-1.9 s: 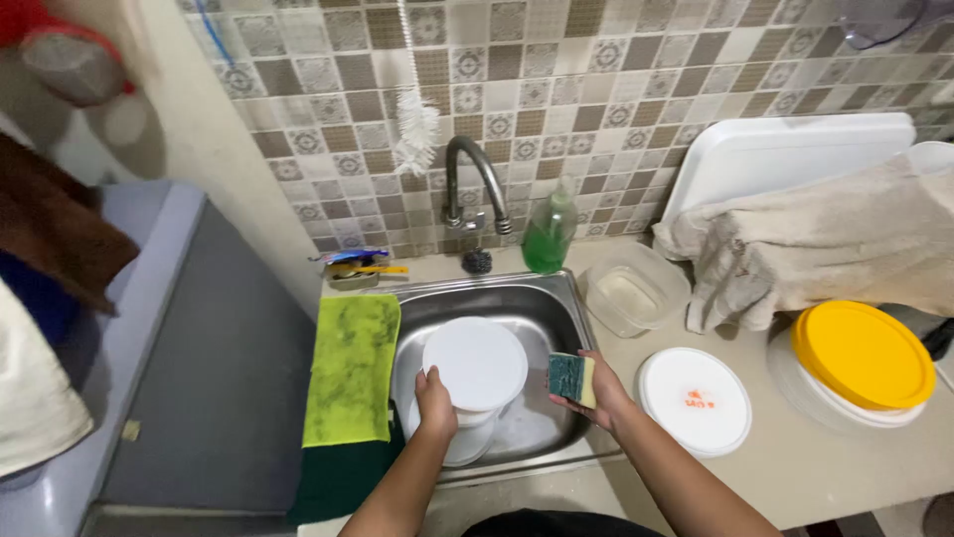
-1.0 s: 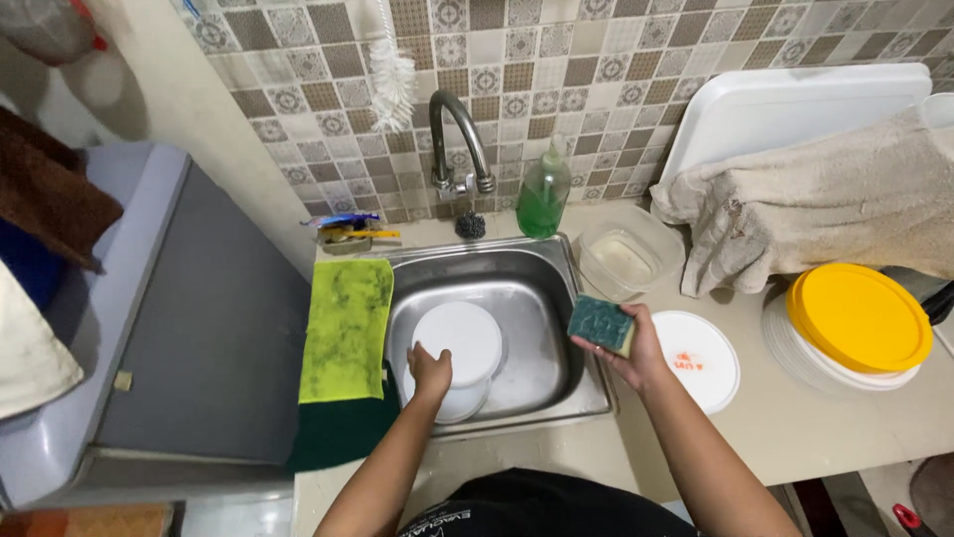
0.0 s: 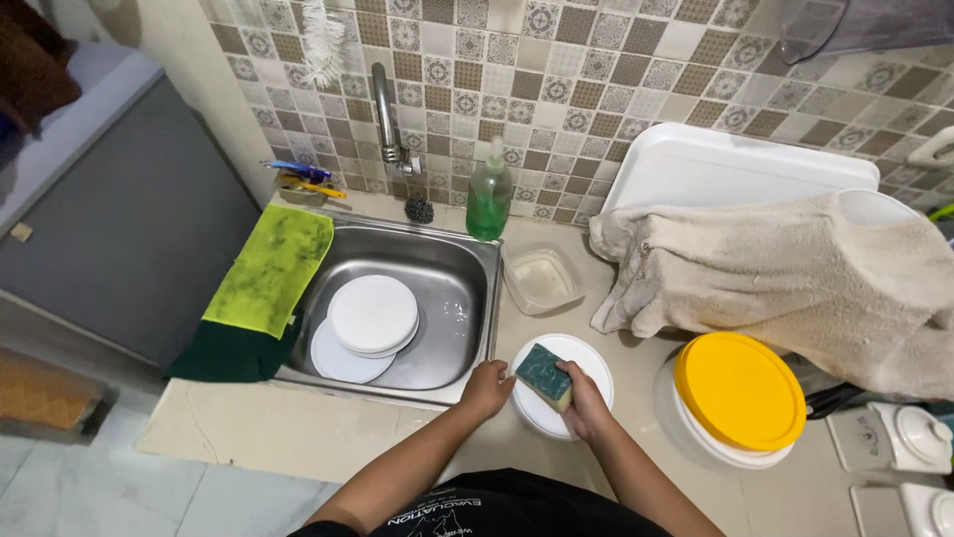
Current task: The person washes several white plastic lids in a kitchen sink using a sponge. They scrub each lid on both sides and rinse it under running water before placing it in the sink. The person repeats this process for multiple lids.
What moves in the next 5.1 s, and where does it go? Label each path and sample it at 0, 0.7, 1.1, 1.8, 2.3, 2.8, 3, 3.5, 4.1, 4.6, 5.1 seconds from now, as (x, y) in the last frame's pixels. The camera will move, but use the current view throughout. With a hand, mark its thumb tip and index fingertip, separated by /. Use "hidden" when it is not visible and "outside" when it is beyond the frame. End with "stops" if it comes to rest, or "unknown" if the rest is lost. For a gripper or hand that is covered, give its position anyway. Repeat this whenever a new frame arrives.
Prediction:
green and yellow sponge: (546, 376) (580, 370) (590, 366) (554, 253) (534, 264) (524, 255) (449, 282) (384, 259) (371, 245) (387, 237) (386, 194)
white lid with small orange writing: (563, 383) (562, 383) (576, 386) (456, 368) (402, 355) (426, 302) (439, 276) (365, 234) (317, 229) (321, 235) (310, 237)
left hand: (514, 380)/(505, 368) (516, 372)/(510, 360) (544, 370)/(538, 360) (406, 373)/(421, 368) (357, 376)/(366, 370) (380, 302)/(406, 300) (402, 273)/(429, 265) (328, 242)/(362, 233) (300, 238)/(340, 230) (334, 256)/(351, 248) (344, 278)/(361, 252)
right hand: (559, 361)/(554, 366) (599, 358)/(583, 360) (613, 353)/(588, 353) (554, 261)/(559, 245) (524, 262)/(538, 255) (540, 256)/(536, 232) (451, 317)/(440, 269) (381, 284)/(370, 247) (365, 270)/(359, 238) (384, 243)/(387, 225) (389, 206)/(388, 188)

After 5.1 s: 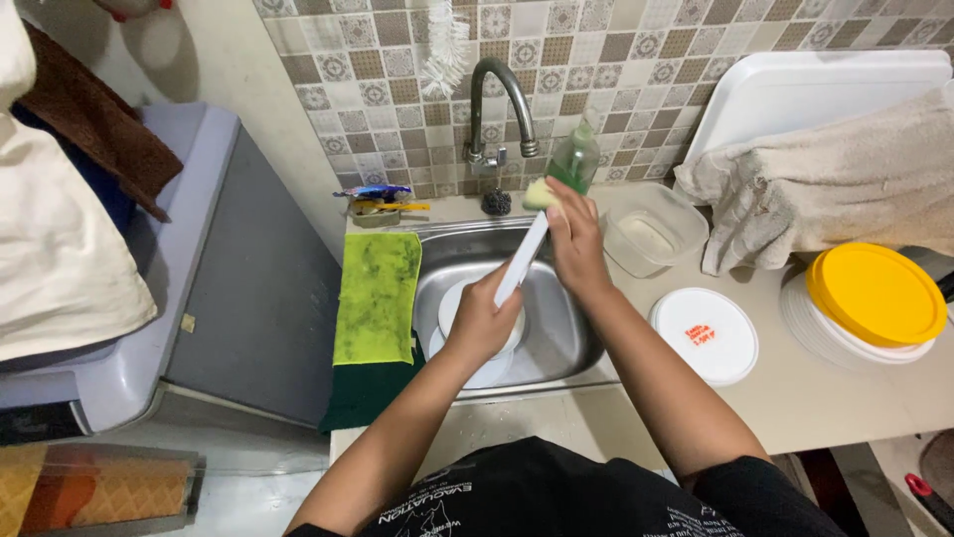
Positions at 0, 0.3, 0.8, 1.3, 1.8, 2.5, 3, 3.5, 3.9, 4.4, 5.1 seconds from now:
green and yellow sponge: (541, 197) (525, 218) (552, 220) (548, 245) (491, 241) (524, 242) (534, 239) (520, 263) hidden hidden (504, 284)
white lid with small orange writing: (522, 258) (517, 272) (533, 273) (554, 270) (536, 276) (499, 257) (498, 253) (473, 240) (527, 241) (533, 268) (500, 252)
left hand: (515, 293)/(522, 262) (514, 298)/(521, 276) (521, 311)/(533, 273) (529, 311)/(537, 284) (477, 274)/(484, 250) (443, 271)/(453, 247) (441, 268)/(449, 244) (421, 255)/(423, 230) (557, 306)/(571, 270) (463, 251)/(467, 240) (435, 246)/(424, 219)
right hand: (551, 208)/(538, 190) (540, 229)/(523, 217) (567, 222)/(552, 214) (586, 243)/(556, 238) (491, 274)/(480, 237) (527, 269)/(515, 244) (538, 264)/(529, 242) (522, 280)/(513, 254) (589, 232)/(554, 224) (611, 244)/(582, 237) (503, 312)/(492, 283)

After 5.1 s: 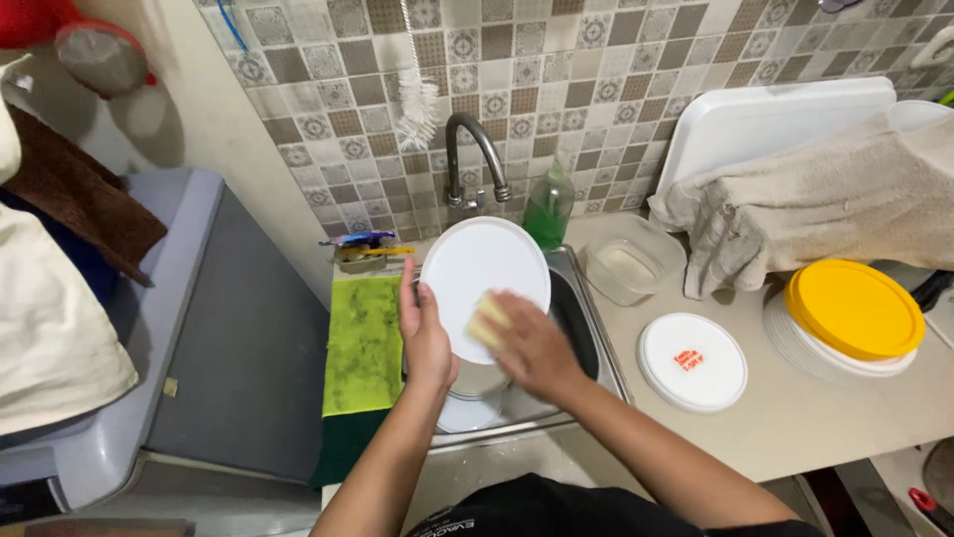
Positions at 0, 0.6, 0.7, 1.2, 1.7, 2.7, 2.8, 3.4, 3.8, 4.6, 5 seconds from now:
green and yellow sponge: (489, 321) (518, 274) (492, 282) (488, 281) (476, 288) (542, 348) (573, 351) (632, 372) (633, 335) (592, 273) (598, 265)
white lid with small orange writing: (484, 289) (510, 322) (515, 323) (509, 319) (507, 319) (480, 342) (483, 357) (487, 363) stops
left hand: (419, 287)/(409, 260) (459, 310)/(459, 279) (465, 310)/(461, 280) (464, 313)/(459, 278) (457, 312)/(454, 281) (438, 335)/(433, 333) (446, 345)/(441, 345) (452, 364)/(431, 343) (495, 373)/(498, 354) (581, 404)/(586, 386) (631, 384)/(615, 369)
right hand: (489, 349)/(477, 321) (518, 297)/(515, 262) (493, 306)/(486, 271) (487, 307)/(481, 274) (478, 315)/(471, 282) (547, 347)/(538, 329) (579, 344)/(572, 327) (666, 352)/(630, 351) (650, 320)/(634, 322) (607, 289)/(594, 264) (600, 268)/(590, 257)

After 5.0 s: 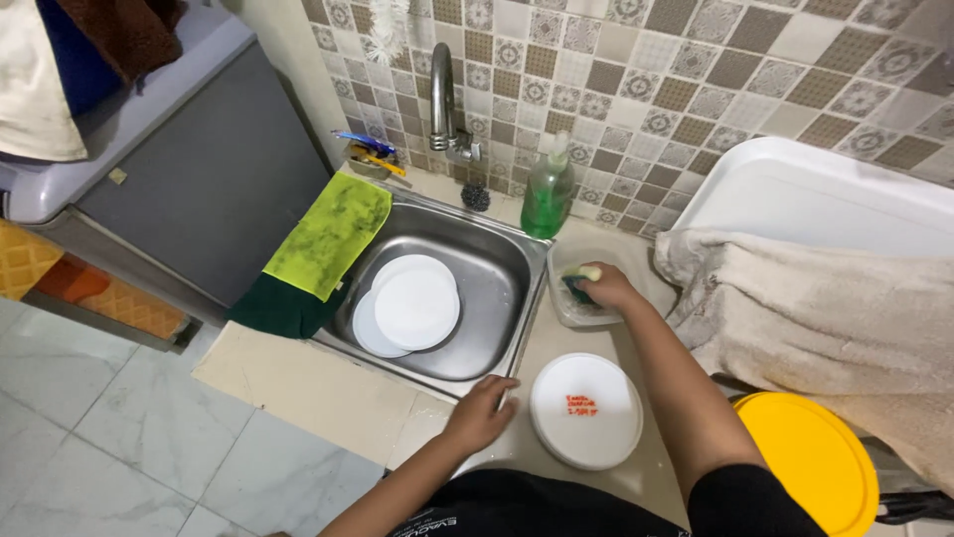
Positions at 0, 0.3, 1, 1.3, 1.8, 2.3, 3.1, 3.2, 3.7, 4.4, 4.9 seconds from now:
green and yellow sponge: (583, 283) (596, 276) (601, 276) (611, 273) (474, 298) (384, 265) (419, 230) (389, 225) (400, 221) (388, 246) (387, 254)
white lid with bold orange writing: (586, 409) (585, 407) (587, 433) (574, 419) (485, 299) (422, 264) (382, 270) (387, 258) (389, 257) (356, 216) (331, 218)
left hand: (515, 404)/(516, 384) (539, 396)/(535, 381) (557, 403)/(555, 389) (527, 400)/(542, 373) (436, 283)/(447, 271) (371, 251)/(388, 242) (360, 252)/(380, 247) (359, 237)/(380, 237) (358, 233)/(379, 232) (320, 200)/(346, 200) (305, 205)/(329, 221)
right hand: (580, 287)/(581, 273) (592, 281)/(596, 259) (604, 272)/(608, 257) (626, 264)/(619, 260) (473, 332)/(461, 285) (378, 297)/(367, 264) (412, 256)/(411, 221) (378, 253)/(375, 219) (387, 247)/(387, 222) (381, 274)/(374, 245) (376, 283)/(369, 256)

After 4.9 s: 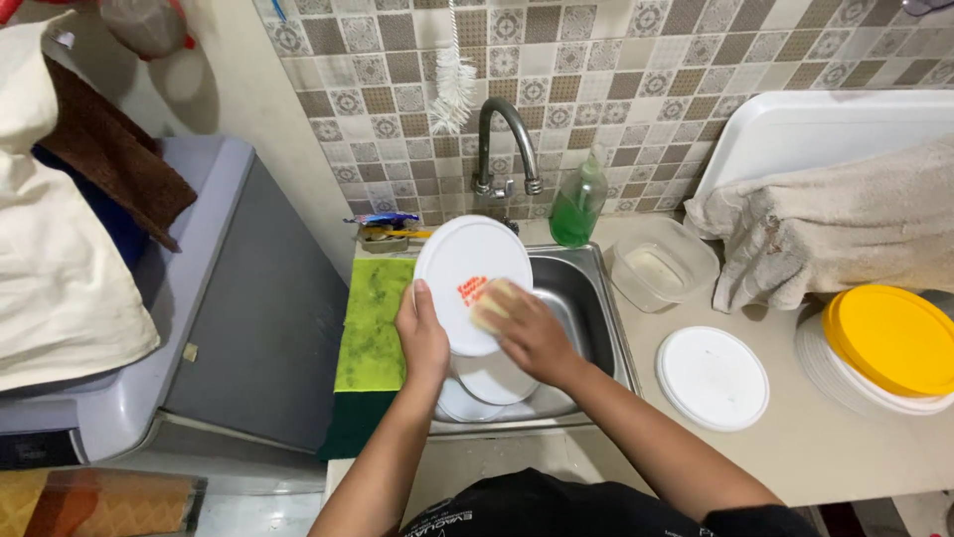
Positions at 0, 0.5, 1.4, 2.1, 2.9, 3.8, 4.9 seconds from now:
green and yellow sponge: (495, 304) (495, 302) (526, 241) (519, 259) (522, 269) (510, 273) (505, 268)
white lid with bold orange writing: (473, 285) (480, 295) (509, 297) (510, 311) (534, 296) (527, 286) (505, 320)
left hand: (422, 285)/(446, 292) (430, 296)/(452, 300) (510, 321)/(512, 307) (515, 331)/(514, 309) (518, 338)/(526, 305) (516, 328)/(524, 296) (478, 333)/(494, 318)
right hand: (495, 336)/(479, 313) (496, 333)/(481, 310) (539, 241)/(520, 240) (529, 247)/(516, 254) (537, 249)/(520, 265) (540, 254)/(510, 268) (508, 284)/(500, 242)

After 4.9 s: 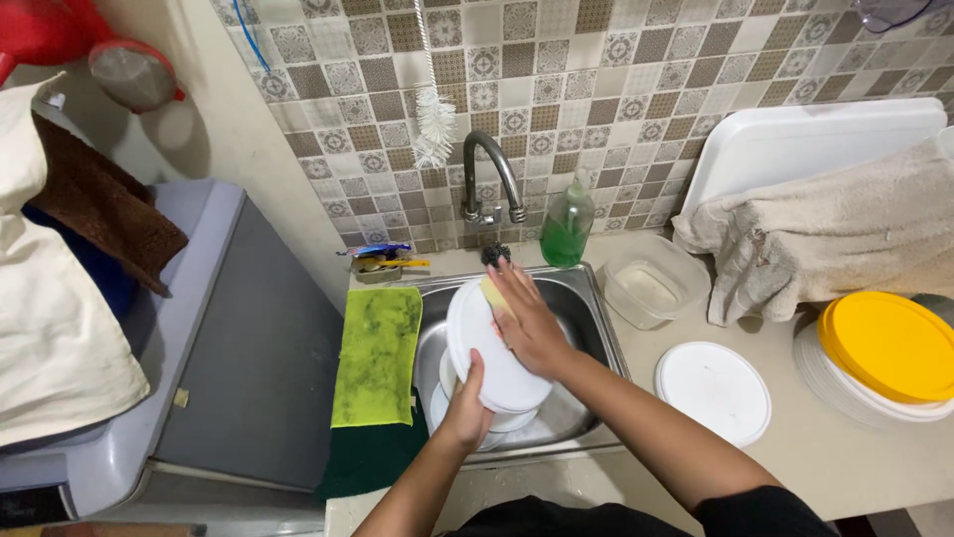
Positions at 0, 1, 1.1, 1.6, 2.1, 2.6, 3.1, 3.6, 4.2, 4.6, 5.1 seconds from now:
green and yellow sponge: (495, 292) (467, 306) (444, 343) (556, 343) (623, 295) (559, 296) (567, 282) (553, 293) (520, 346) (515, 321) (509, 334)
white lid with bold orange writing: (499, 343) (491, 355) (480, 345) (503, 357) (514, 349) (554, 341) (577, 339) (577, 342) (536, 327) (559, 336) (544, 333)
left hand: (472, 358)/(489, 341) (453, 360)/(479, 351) (427, 349)/(463, 336) (496, 356)/(471, 322) (457, 359)/(451, 340) (507, 345)/(489, 312) (540, 351)/(518, 315) (535, 347)/(516, 315) (482, 346)/(471, 317) (502, 350)/(492, 324) (495, 349)/(482, 319)
right hand: (499, 309)/(489, 268) (474, 324)/(458, 288) (451, 366)/(429, 327) (530, 377)/(533, 316) (641, 282)/(627, 252) (564, 309)/(547, 277) (574, 300)/(558, 260) (557, 302)/(542, 276) (525, 384)/(499, 360) (522, 349)/(496, 326) (512, 371)/(486, 349)

